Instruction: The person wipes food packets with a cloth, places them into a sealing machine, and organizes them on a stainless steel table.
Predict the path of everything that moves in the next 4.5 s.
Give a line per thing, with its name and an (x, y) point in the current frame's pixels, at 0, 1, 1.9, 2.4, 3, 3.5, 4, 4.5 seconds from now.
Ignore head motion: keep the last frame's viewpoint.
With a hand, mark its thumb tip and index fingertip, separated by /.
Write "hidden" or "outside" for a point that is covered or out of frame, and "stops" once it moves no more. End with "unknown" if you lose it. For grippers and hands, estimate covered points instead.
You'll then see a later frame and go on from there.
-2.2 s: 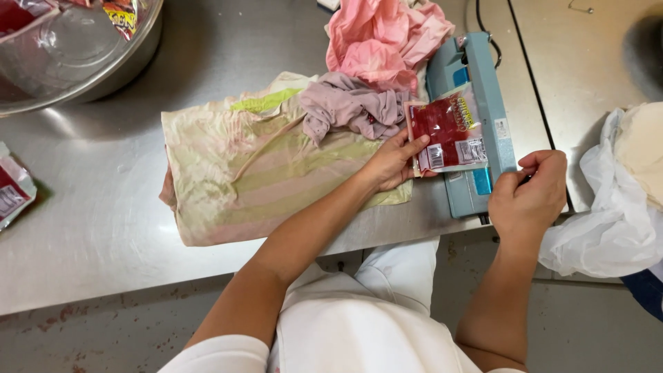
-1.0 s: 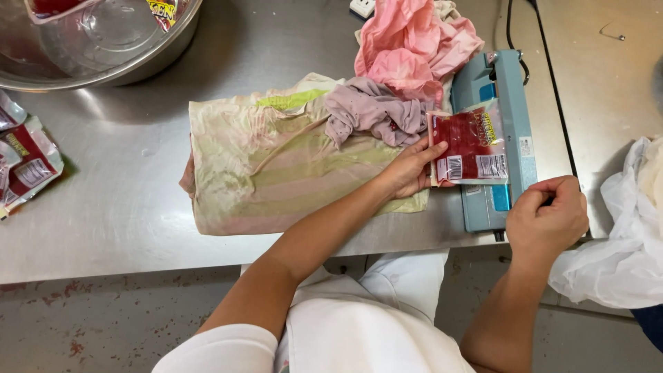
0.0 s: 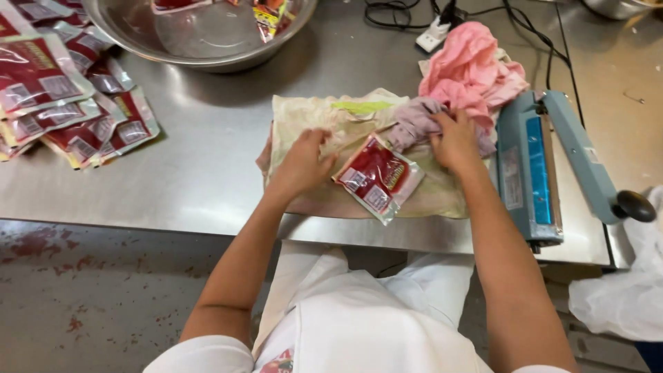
red plastic food packet: (379, 177) hidden (366, 181) (361, 170) (332, 165) (318, 160) stops
lilac wiping cloth: (425, 122) (395, 160) (405, 159) (410, 160) (428, 166) (405, 176) stops
left hand: (334, 158)/(329, 134) (331, 181)/(328, 182) (336, 179)/(329, 180) (339, 174)/(331, 177) (301, 156)/(294, 158) (283, 161)/(278, 163) (338, 196)/(334, 188) (332, 188)/(332, 185)
right hand: (433, 135)/(432, 117) (344, 198)/(335, 183) (356, 159)/(362, 149) (363, 163)/(365, 152) (406, 178)/(412, 171) (350, 171)/(357, 148) (380, 201)/(379, 179) (374, 206)/(370, 187)

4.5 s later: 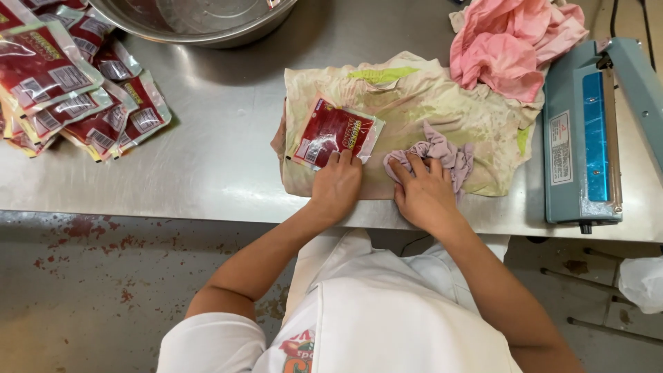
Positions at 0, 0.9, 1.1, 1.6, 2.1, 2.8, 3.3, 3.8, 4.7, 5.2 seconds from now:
red plastic food packet: (337, 137) (336, 142) (337, 144) (332, 145) (335, 148) (332, 141) (304, 178) (83, 91) (117, 90) (117, 90)
red plastic food packet: outside outside outside outside outside outside outside outside (375, 113) (419, 169)
lilac wiping cloth: (435, 157) (437, 160) (431, 165) (436, 161) (436, 162) (435, 158) (428, 162) (427, 152) (487, 150) (507, 151)
left hand: (352, 169)/(352, 166) (355, 173)/(350, 179) (359, 170)/(355, 177) (354, 170)/(350, 177) (360, 194)/(351, 184) (356, 185)/(355, 180) (263, 140)/(263, 136) (127, 5)/outside unknown
right hand: (398, 187)/(392, 166) (396, 164)/(387, 145) (381, 182)/(370, 161) (386, 155)/(375, 139) (382, 152)/(372, 143) (384, 154)/(374, 136) (414, 164)/(409, 144) (410, 163)/(402, 144) (484, 141)/(495, 129) (421, 171)/(427, 152)

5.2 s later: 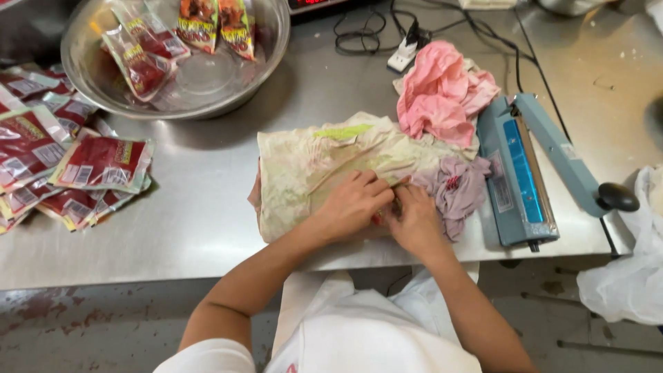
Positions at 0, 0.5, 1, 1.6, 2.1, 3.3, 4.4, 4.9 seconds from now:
red plastic food packet: (385, 210) (386, 199) (395, 203) (395, 203) (389, 205) (397, 195) (374, 207) (387, 202)
lilac wiping cloth: (455, 189) (455, 189) (455, 189) (455, 189) (455, 189) (450, 201) (392, 209) (412, 211)
left hand: (386, 208)/(385, 203) (378, 198)/(374, 184) (362, 176)/(365, 175) (362, 171)/(366, 177) (356, 173)/(357, 180) (359, 175)/(363, 180) (365, 186)/(367, 199) (378, 187)/(378, 195)
right hand: (388, 212)/(391, 194) (412, 204)/(407, 203) (428, 210)/(431, 215) (427, 212)/(429, 214) (423, 201)/(419, 203) (460, 181)/(465, 171) (384, 207)/(392, 195) (417, 210)/(426, 200)

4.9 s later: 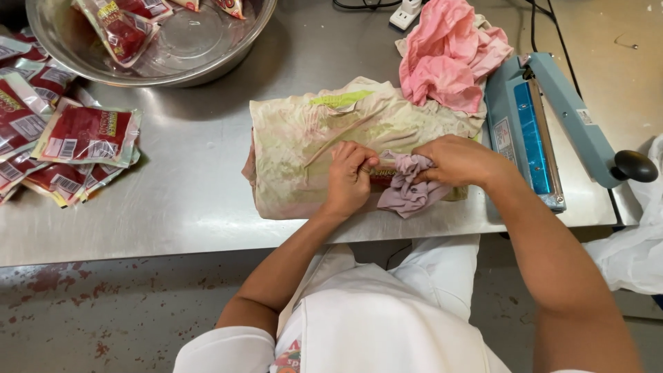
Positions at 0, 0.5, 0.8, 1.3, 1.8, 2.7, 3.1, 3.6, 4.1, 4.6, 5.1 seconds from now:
red plastic food packet: (385, 173) (396, 169) (384, 165) (501, 200) (506, 139) stops
lilac wiping cloth: (411, 182) (454, 144) (446, 124) stops
blue heat sealer arm with black knob: (573, 119) (573, 119) (573, 119) (573, 119) (573, 119) (550, 117) (549, 119) (551, 121) stops
left hand: (377, 157)/(376, 165) (363, 151)/(367, 159) (359, 146)/(355, 146) (471, 199)/(472, 187) (487, 151)/(480, 131) (484, 146)/(477, 123) (485, 142)/(478, 123) (486, 145)/(479, 123) (484, 145)/(477, 125) (480, 144)/(477, 126) (484, 139)/(483, 126)
right hand: (416, 181)/(426, 170) (448, 146)/(447, 96) (407, 160)/(413, 164) (549, 190)/(547, 202) (559, 135)/(564, 143) (575, 178)/(578, 168) (574, 178)/(577, 171) (578, 173)/(580, 162) (578, 177)/(577, 166) (575, 179)/(577, 166) (584, 171)/(573, 163)

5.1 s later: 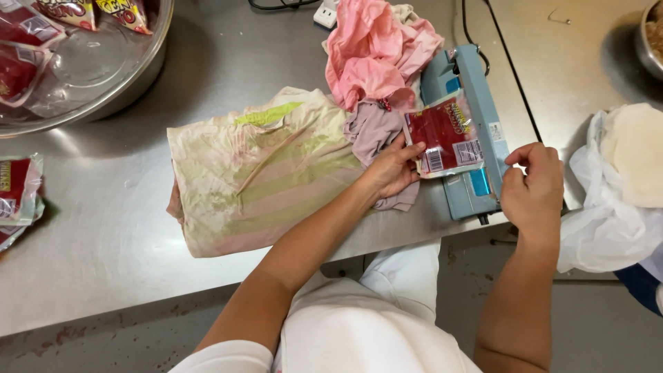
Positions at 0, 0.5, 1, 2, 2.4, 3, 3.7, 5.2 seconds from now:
red plastic food packet: (443, 137) (367, 167) (314, 193) (310, 191) (309, 184) stops
lilac wiping cloth: (376, 135) (376, 135) (376, 135) (367, 188) (358, 195) (398, 193) (402, 193) (387, 201)
left hand: (424, 143)/(425, 126) (340, 166)/(325, 126) (271, 198)/(260, 196) (265, 203)/(261, 203) (265, 205)/(260, 206) (335, 228)/(329, 218) (334, 218)/(333, 215) (339, 211)/(334, 217)
right hand: (523, 172)/(512, 163) (481, 153)/(471, 141) (392, 138)/(404, 136) (342, 220)/(343, 207) (330, 219)/(335, 203) (366, 216)/(363, 200) (370, 203)/(372, 182) (362, 221)/(360, 202)

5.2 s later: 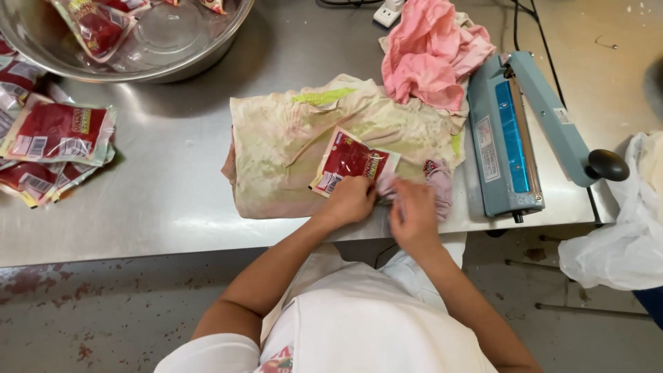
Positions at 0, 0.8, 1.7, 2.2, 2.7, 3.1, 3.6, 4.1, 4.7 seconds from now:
red plastic food packet: (354, 167) (353, 170) (351, 169) (267, 176) hidden hidden hidden hidden hidden
red plastic food packet: hidden hidden hidden hidden hidden outside outside (312, 44) (373, 190)
lilac wiping cloth: (427, 186) (426, 193) (427, 185) (417, 178) (413, 179) (413, 174) (411, 174) (460, 142) (458, 151)
left hand: (377, 193)/(370, 198) (361, 218)/(362, 212) (366, 213)/(366, 215) (217, 141)/(217, 142) unknown
right hand: (400, 204)/(401, 184) (392, 208)/(379, 204) (402, 179)/(394, 171) (423, 169)/(420, 157) (418, 171)/(414, 156) (412, 171)/(411, 156) (410, 169)/(412, 155) (456, 133)/(462, 120) (395, 166)/(396, 165)

